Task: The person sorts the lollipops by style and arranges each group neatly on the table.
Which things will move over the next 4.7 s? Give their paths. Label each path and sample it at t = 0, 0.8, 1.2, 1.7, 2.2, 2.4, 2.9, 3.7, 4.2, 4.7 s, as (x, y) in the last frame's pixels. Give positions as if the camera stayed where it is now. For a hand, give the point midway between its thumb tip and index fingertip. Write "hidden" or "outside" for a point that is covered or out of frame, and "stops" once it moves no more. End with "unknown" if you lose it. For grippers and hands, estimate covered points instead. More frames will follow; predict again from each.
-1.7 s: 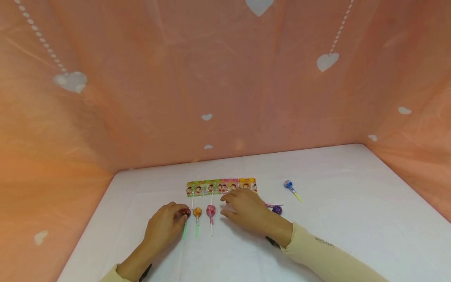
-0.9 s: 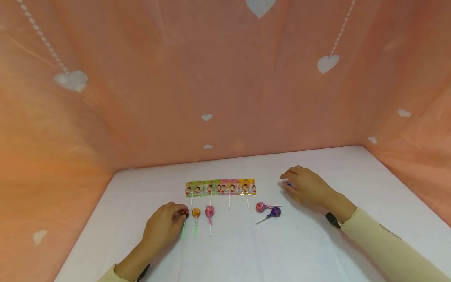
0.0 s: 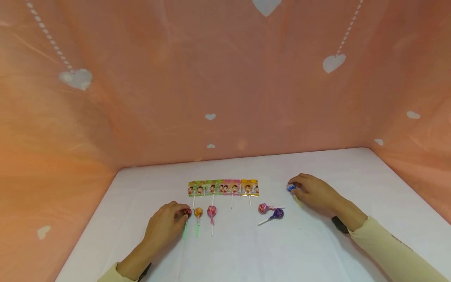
blue lollipop with yellow stick: (292, 190) (293, 190) (293, 192) (291, 191) (287, 192) (286, 191) (278, 194) (268, 197) (259, 200) (248, 204)
right hand: (288, 189) (289, 188) (289, 191) (288, 189) (283, 190) (282, 189) (274, 192) (264, 195) (255, 199) (243, 202)

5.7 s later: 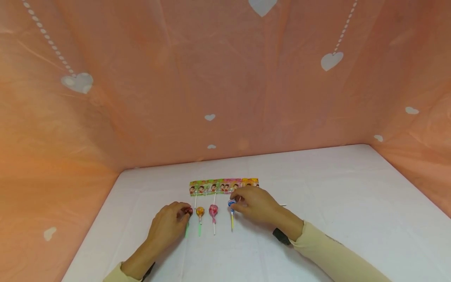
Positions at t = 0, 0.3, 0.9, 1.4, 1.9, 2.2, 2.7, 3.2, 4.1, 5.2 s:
pink lollipop with white stick: (266, 206) (266, 206) (266, 206) (266, 206) (266, 206) (266, 206) (266, 206) (266, 206) (268, 212) (277, 193)
right hand: (228, 205) (225, 207) (223, 209) (223, 209) (221, 209) (222, 208) (241, 201) (261, 203) (264, 215) (273, 197)

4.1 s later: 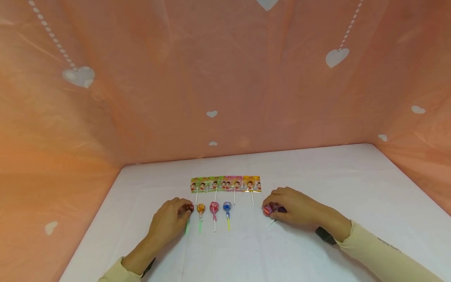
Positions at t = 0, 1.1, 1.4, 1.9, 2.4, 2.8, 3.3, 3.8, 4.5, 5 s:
pink lollipop with white stick: (268, 210) (279, 192) (278, 194) (280, 191) (281, 192) (283, 193) (286, 193) (285, 190) (284, 189) (280, 191)
right hand: (265, 213) (274, 195) (272, 197) (277, 193) (277, 190) (279, 192) (281, 192) (281, 186) (280, 185) (277, 188)

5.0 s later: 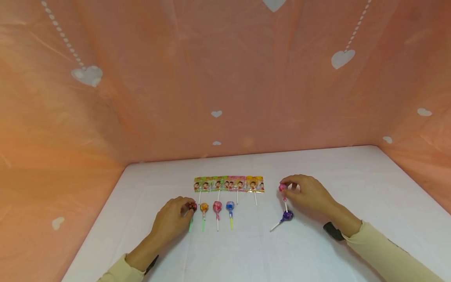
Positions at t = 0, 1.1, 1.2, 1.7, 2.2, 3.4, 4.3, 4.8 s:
pink lollipop with white stick: (283, 192) (270, 195) (268, 196) (260, 200) (250, 205) (241, 210) stops
right hand: (280, 189) (267, 193) (265, 194) (257, 198) (247, 202) (237, 208) stops

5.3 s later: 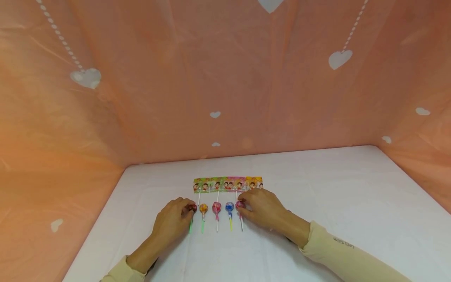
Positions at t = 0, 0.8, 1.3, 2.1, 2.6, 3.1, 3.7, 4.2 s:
right hand: (236, 206) (236, 205) (237, 206) (238, 205) (244, 203) (268, 198) (285, 202) (286, 210)

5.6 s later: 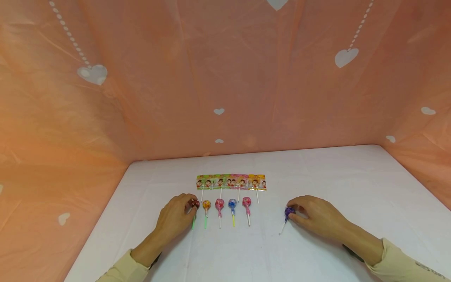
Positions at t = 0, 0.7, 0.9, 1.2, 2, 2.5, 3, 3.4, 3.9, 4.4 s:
purple lollipop with white stick: (288, 215) (289, 214) (289, 214) (289, 214) (286, 209) (278, 207) (267, 205) (261, 205) stops
right hand: (286, 212) (284, 212) (285, 212) (286, 212) (282, 206) (275, 205) (263, 202) (257, 203) stops

